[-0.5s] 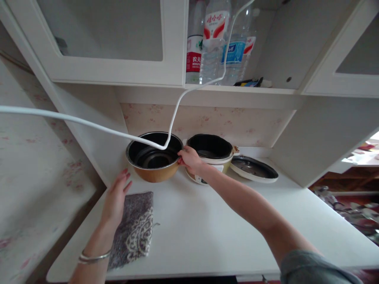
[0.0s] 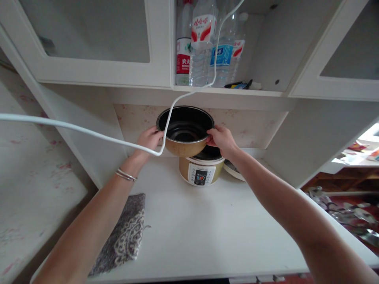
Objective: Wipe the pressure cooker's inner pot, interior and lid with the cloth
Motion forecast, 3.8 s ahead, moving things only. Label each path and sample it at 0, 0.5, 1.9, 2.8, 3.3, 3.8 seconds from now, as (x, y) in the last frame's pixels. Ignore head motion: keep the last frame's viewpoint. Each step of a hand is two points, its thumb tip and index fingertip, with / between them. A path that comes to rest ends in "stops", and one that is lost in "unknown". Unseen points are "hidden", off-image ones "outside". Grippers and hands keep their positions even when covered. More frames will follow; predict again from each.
gold and black inner pot: (185, 131) (207, 135) (204, 148) stops
white and brown cooker lid: (235, 171) (235, 171) (235, 171) hidden hidden (246, 151)
left hand: (166, 133)/(165, 132) (190, 132)/(190, 131) (188, 148)/(183, 142) (191, 168)/(182, 149) unknown
right hand: (208, 132)/(207, 132) (225, 136)/(225, 137) (247, 190)/(249, 188) unknown

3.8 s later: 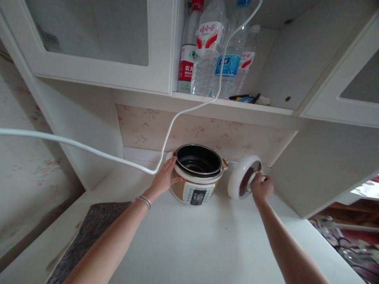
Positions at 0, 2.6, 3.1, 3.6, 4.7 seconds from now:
white and brown cooker lid: (245, 177) hidden (197, 160) (197, 162) (196, 160)
gold and white pressure cooker body: (197, 184) (183, 185) stops
left hand: (183, 179)/(176, 158) (182, 179)/(170, 153) (182, 180)/(171, 153) (181, 179)/(171, 153) (176, 175)/(173, 155)

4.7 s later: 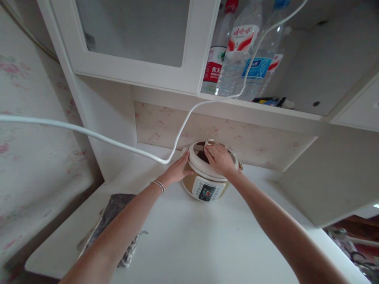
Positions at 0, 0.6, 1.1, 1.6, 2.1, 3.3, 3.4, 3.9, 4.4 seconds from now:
gray patterned cloth: (113, 221) (121, 219) (158, 182) (186, 172) (228, 158) (207, 149) (202, 147) (225, 139) (241, 153)
gold and white pressure cooker body: (206, 183) (215, 177) stops
left hand: (191, 173)/(189, 154) (134, 243)/(136, 217) (156, 168)/(155, 166) unknown
right hand: (206, 153)/(204, 151) (194, 220)/(190, 225) (196, 222)/(192, 224) (197, 221)/(194, 224) (196, 220)/(194, 225) (196, 219)/(194, 223) stops

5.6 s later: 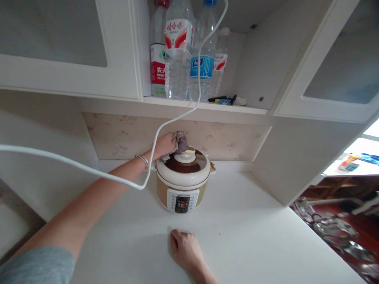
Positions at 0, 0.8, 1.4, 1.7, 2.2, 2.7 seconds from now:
gray patterned cloth: (178, 144) (199, 176) (203, 161) (198, 154) (199, 172) (175, 160)
right hand: (174, 236)/(173, 241) (193, 172)/(188, 164) (199, 151)/(199, 149) (192, 143)/(192, 144) (191, 170)/(192, 161) (151, 164)/(154, 157)

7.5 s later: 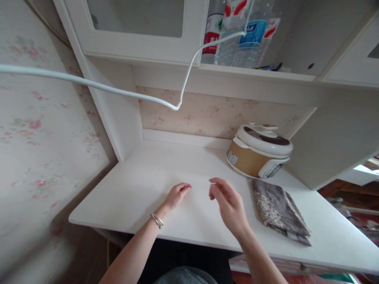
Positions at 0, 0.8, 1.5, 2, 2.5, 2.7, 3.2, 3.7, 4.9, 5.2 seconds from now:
left hand: (189, 187)/(192, 188) (188, 185)/(190, 186) (189, 185)/(190, 186) (189, 185)/(190, 186) (188, 184)/(190, 185) (188, 185)/(190, 185) (188, 185)/(190, 186) (188, 185)/(190, 186) (189, 185)/(191, 186) (201, 179)/(203, 181)

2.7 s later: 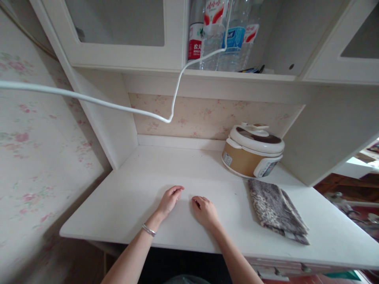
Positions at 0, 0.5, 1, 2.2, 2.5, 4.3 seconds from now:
white and brown cooker lid: (257, 139) (257, 139) (257, 139) (257, 139) (257, 139) (188, 133)
gold and white pressure cooker body: (250, 159) (250, 159) (250, 159) (250, 159) (250, 159) (186, 155)
left hand: (182, 189)/(185, 190) (182, 190)/(185, 190) (182, 189)/(185, 190) (183, 190)/(185, 190) (195, 183)/(197, 185) (164, 132)/(162, 135)

